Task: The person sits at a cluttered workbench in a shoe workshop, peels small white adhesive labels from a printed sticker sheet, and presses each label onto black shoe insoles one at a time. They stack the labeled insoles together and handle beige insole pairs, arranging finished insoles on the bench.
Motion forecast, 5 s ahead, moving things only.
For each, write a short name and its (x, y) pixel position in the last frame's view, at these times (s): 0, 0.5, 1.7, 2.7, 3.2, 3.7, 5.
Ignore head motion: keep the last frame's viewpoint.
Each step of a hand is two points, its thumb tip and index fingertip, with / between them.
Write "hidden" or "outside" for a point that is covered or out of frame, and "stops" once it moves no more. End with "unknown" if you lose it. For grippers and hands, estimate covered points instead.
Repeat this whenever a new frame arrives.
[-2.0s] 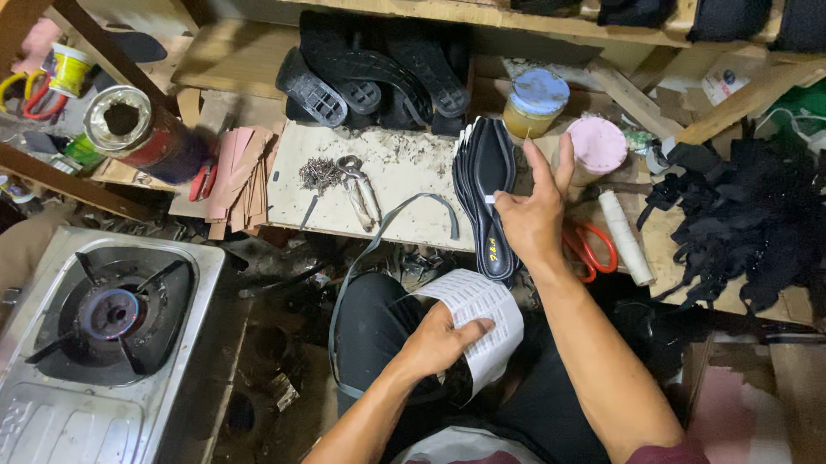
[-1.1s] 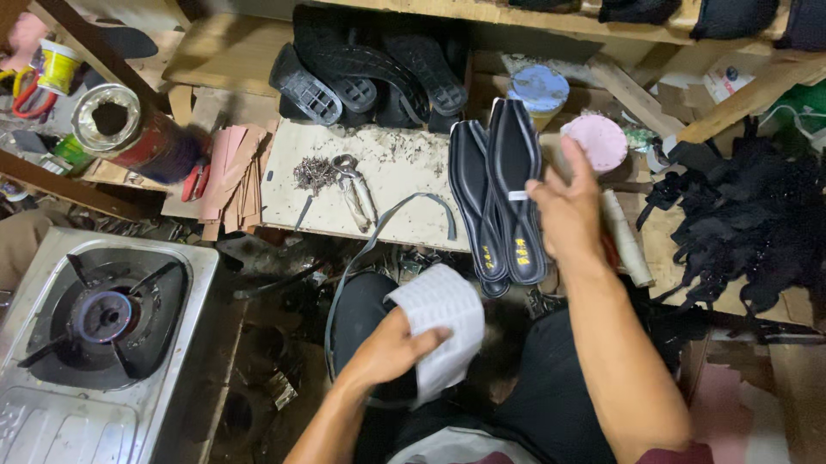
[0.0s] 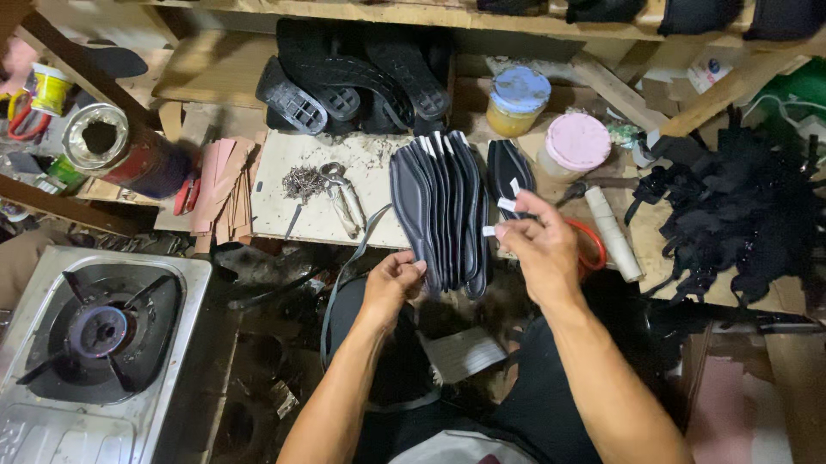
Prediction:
black insole: (412, 213) (434, 249) (514, 206) (509, 200) (509, 200) hidden hidden
black insole: hidden hidden (414, 212) (439, 239) (448, 246) (513, 199) (515, 199)
black insole: hidden hidden hidden (400, 202) (400, 202) (419, 222) (463, 250)
left hand: (425, 256)/(421, 248) (456, 311)/(449, 280) (428, 270)/(410, 251) (459, 311)/(450, 279) (463, 320)/(455, 287) (431, 269)/(420, 251) (468, 320)/(467, 291)
right hand: (500, 230)/(515, 197) (456, 263)/(472, 217) (514, 210)/(560, 150) (458, 263)/(479, 221) (458, 271)/(483, 222) (518, 200)/(555, 161) (466, 269)/(478, 261)

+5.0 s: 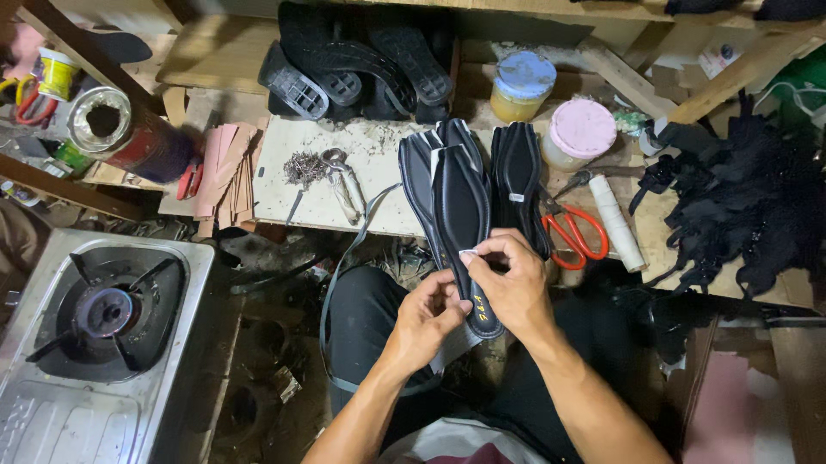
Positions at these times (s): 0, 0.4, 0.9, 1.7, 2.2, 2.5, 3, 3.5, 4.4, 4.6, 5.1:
white sticker sheet: (457, 345) (457, 345) (487, 313) (506, 310) (515, 308) (523, 334) (540, 345) (566, 359) (563, 363) (567, 363) (553, 366)
black insole: (463, 237) (496, 212) (514, 187) stops
left hand: (468, 308)/(468, 279) (463, 308)/(460, 274) (460, 336)/(465, 314) (440, 348)/(434, 352) (497, 309)/(502, 306) (469, 366)/(481, 356) (493, 350)/(504, 348) (505, 360)/(517, 351) (503, 360)/(516, 351) (502, 356)/(515, 348) (505, 351)/(516, 345)
right hand: (467, 257)/(479, 250) (495, 236)/(501, 202) (555, 270)/(549, 267) (573, 355)/(583, 370) (564, 335)/(575, 336) (514, 357)/(529, 332) (512, 393)/(540, 348) (549, 387)/(562, 359) (538, 390)/(544, 382) (541, 395)/(556, 372) (536, 385)/(540, 373)

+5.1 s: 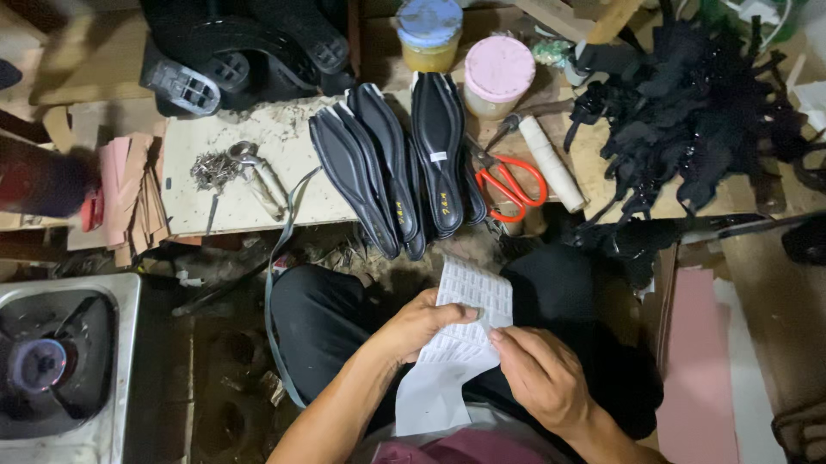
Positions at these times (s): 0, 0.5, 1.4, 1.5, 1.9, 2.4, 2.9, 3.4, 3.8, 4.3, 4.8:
white sticker sheet: (456, 343) (432, 349) (334, 403) (307, 397) (243, 415) stops
black insole: (350, 180) (350, 180) (350, 180) (350, 180) (354, 183) (400, 232) (419, 243) (423, 237) (435, 249) (449, 134) (442, 127)
black insole: hidden hidden hidden hidden hidden (311, 185) (311, 185) (311, 185) (311, 185) (347, 190) (351, 222)
left hand: (470, 315)/(482, 306) (457, 313)/(470, 303) (342, 401)/(341, 390) (333, 365)/(320, 359) (386, 237)/(384, 233) (438, 301)/(427, 264) (457, 320)/(449, 279) (461, 324)/(451, 279) (465, 327)/(457, 283) (395, 240)/(381, 222) (435, 281)/(421, 246)
right hand: (499, 343)/(499, 331) (488, 343)/(489, 323) (533, 336)/(544, 289) (528, 331)/(536, 284) (495, 307)/(503, 262) (467, 271)/(497, 212) (453, 266)/(488, 202) (449, 266)/(470, 222) (459, 268)/(489, 204) (471, 146)/(527, 76) (436, 233)/(456, 183)

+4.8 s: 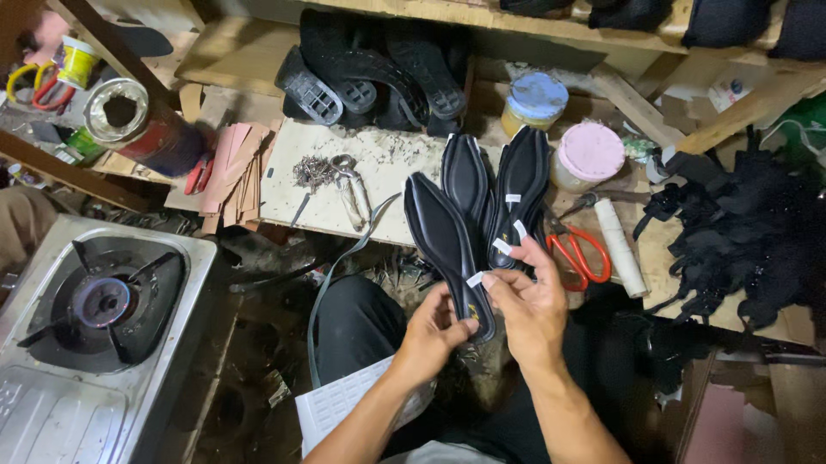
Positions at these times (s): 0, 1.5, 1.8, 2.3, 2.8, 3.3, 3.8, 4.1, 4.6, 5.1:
black insole: (447, 251) (510, 187) (510, 187) (510, 187) (510, 187) hidden hidden hidden hidden hidden
black insole: hidden (461, 206) (457, 203) (465, 253) (477, 250) (511, 193) (500, 177) (500, 177) (500, 177) hidden
black insole: hidden hidden hidden hidden hidden (450, 229) (445, 240) (465, 253) (469, 261) (494, 192)
stack of black insoles: (467, 183) (467, 183) (467, 183) (467, 183) (467, 183) (467, 183) (467, 183) (467, 183) (467, 183) (486, 200)
left hand: (474, 326)/(468, 290) (456, 256)/(444, 239) (459, 248)/(450, 229) (477, 322)/(470, 286) (483, 330)/(478, 294) (450, 290)/(432, 265) (463, 306)/(461, 280) (477, 331)/(475, 291) (479, 342)/(481, 302) (476, 264)/(471, 248)
right hand: (489, 281)/(519, 240) (532, 210)/(580, 169) (506, 269)/(527, 239) (487, 278)/(508, 244) (486, 280)/(517, 245) (520, 207)/(567, 169) (488, 278)/(488, 276) (486, 275)/(487, 270) (480, 277)/(501, 258) (482, 210)/(523, 168)

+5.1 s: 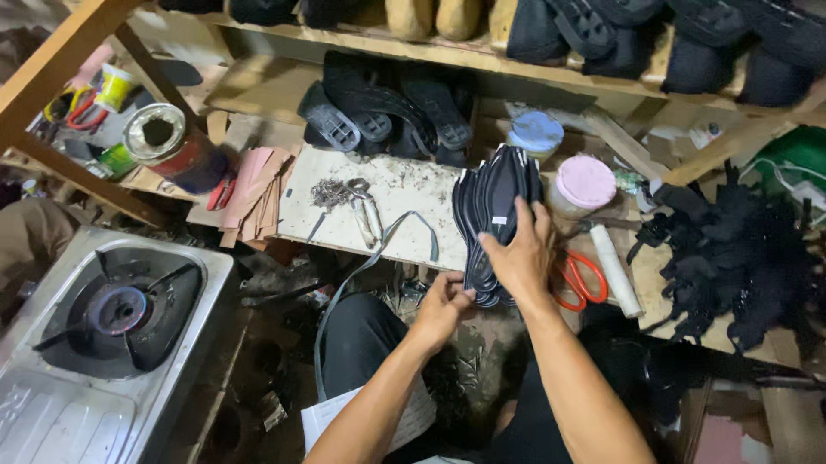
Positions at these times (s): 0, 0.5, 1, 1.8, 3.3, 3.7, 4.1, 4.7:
white sticker sheet: (355, 412) (355, 412) (355, 412) (381, 403) (417, 416) (413, 419) (382, 419) (372, 398)
stack of black insoles: (490, 222) (506, 219) (513, 215) (514, 224) stops
left hand: (478, 286)/(473, 270) (486, 278)/(476, 261) (405, 282)/(401, 267) (372, 403)/(364, 407) (420, 378)/(431, 374) (414, 376)/(426, 377) (384, 412)/(398, 398) (403, 321)/(389, 296)
right hand: (484, 234)/(523, 196) (495, 238)/(515, 196) (500, 245)/(516, 215) (439, 396)/(438, 375) (450, 400)/(454, 388) (446, 415)/(445, 404) (481, 423)/(481, 413) (473, 418)/(470, 400)

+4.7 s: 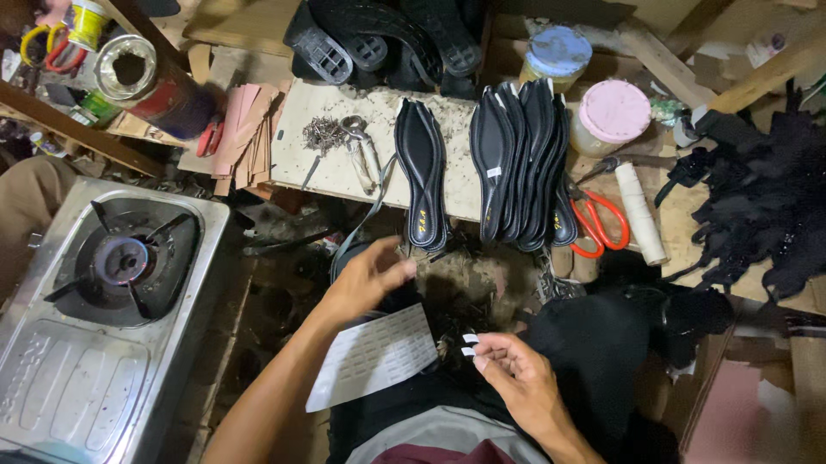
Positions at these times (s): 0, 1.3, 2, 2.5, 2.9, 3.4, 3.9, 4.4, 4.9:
black insole: (421, 171) (455, 272) (459, 276) (427, 261) (415, 233) (418, 232) (408, 231) hidden hidden
black insole: hidden hidden hidden (486, 276) (451, 279) (461, 278) (452, 277) (501, 196) (482, 154)
stack of black insoles: (529, 166) (529, 166) (529, 166) (529, 166) (529, 166) (529, 166) (529, 166) (529, 166) (526, 141)
left hand: (409, 269)/(395, 244) (494, 342)/(500, 305) (463, 300)/(473, 286) (433, 278)/(451, 274) (461, 314)/(458, 267) (469, 324)/(470, 269) (454, 293)/(460, 271) (454, 252)/(452, 228) (479, 227)/(467, 201)
right hand: (480, 362)/(478, 346) (477, 299)/(498, 262) (487, 302)/(512, 264) (515, 292)/(544, 252) (493, 309)/(494, 286) (482, 332)/(476, 305) (486, 318)/(499, 285) (506, 219)/(526, 190) (487, 186)/(542, 143)

